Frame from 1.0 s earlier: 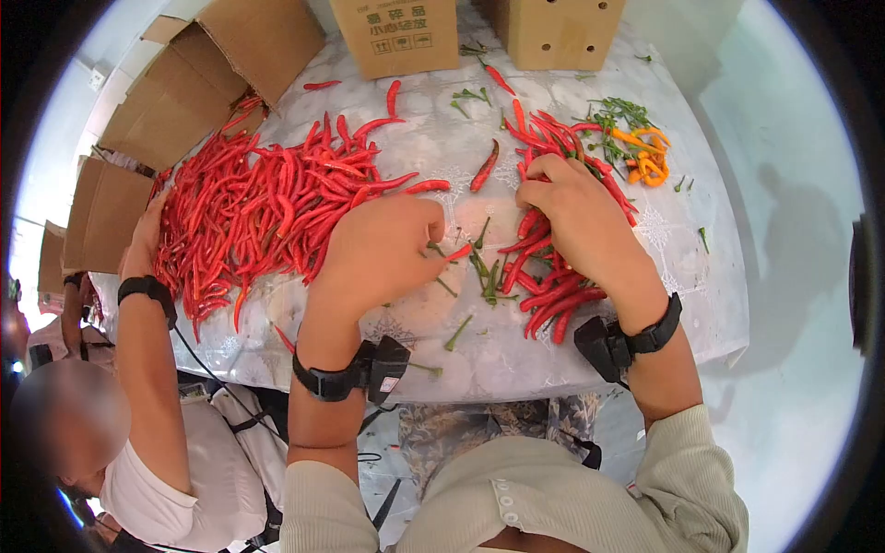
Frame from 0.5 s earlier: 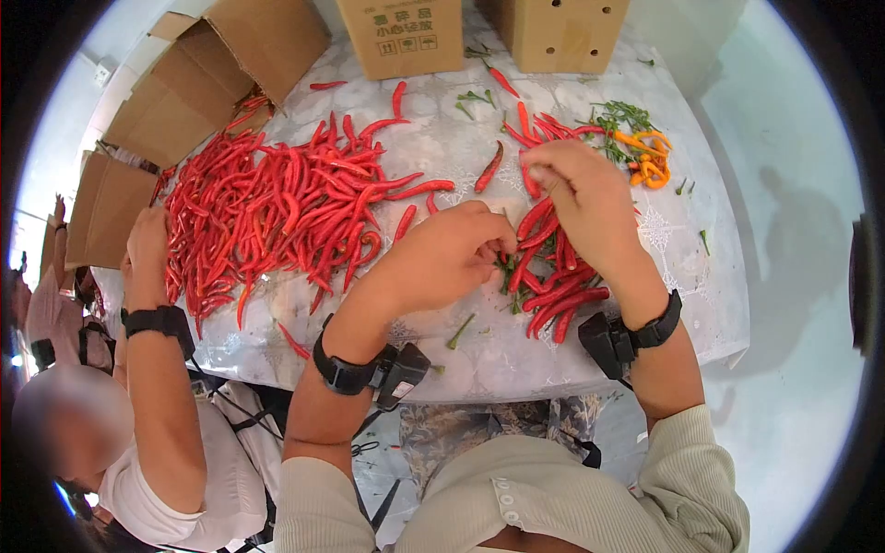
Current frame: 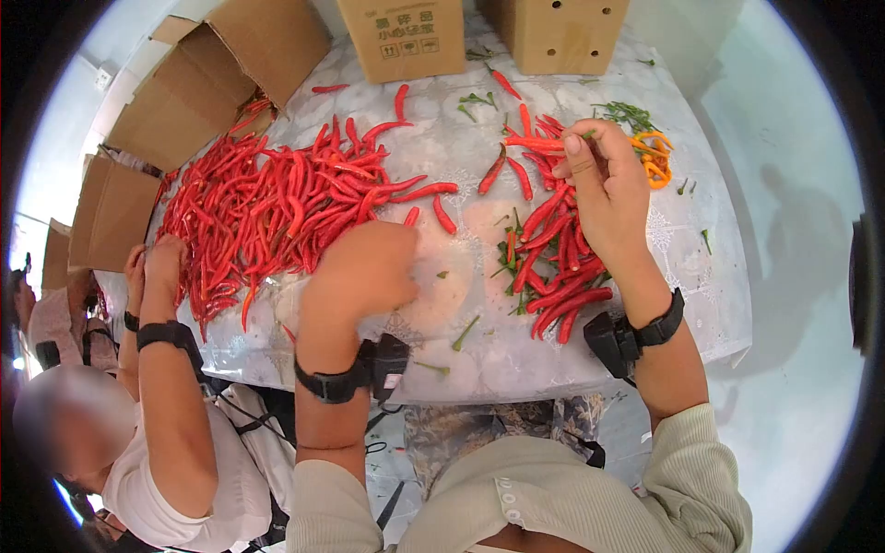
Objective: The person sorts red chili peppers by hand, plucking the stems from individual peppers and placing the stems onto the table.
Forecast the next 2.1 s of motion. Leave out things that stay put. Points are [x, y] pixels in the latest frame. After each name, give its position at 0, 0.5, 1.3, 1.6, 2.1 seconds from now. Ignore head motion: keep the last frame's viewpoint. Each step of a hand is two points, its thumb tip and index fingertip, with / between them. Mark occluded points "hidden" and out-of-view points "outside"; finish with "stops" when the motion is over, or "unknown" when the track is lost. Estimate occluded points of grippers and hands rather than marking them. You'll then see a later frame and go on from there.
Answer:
red chili pepper with green stem: [536, 142] [533, 146] [505, 192] [514, 199] [512, 203]
left hand: [404, 278]/[399, 264] [510, 273]/[509, 253] [512, 198]/[507, 188] [517, 208]/[516, 194] [507, 213]/[509, 198]
right hand: [568, 138]/[567, 133] [567, 139]/[565, 135] [521, 186]/[521, 179] [525, 190]/[526, 188] [541, 170]/[531, 175]

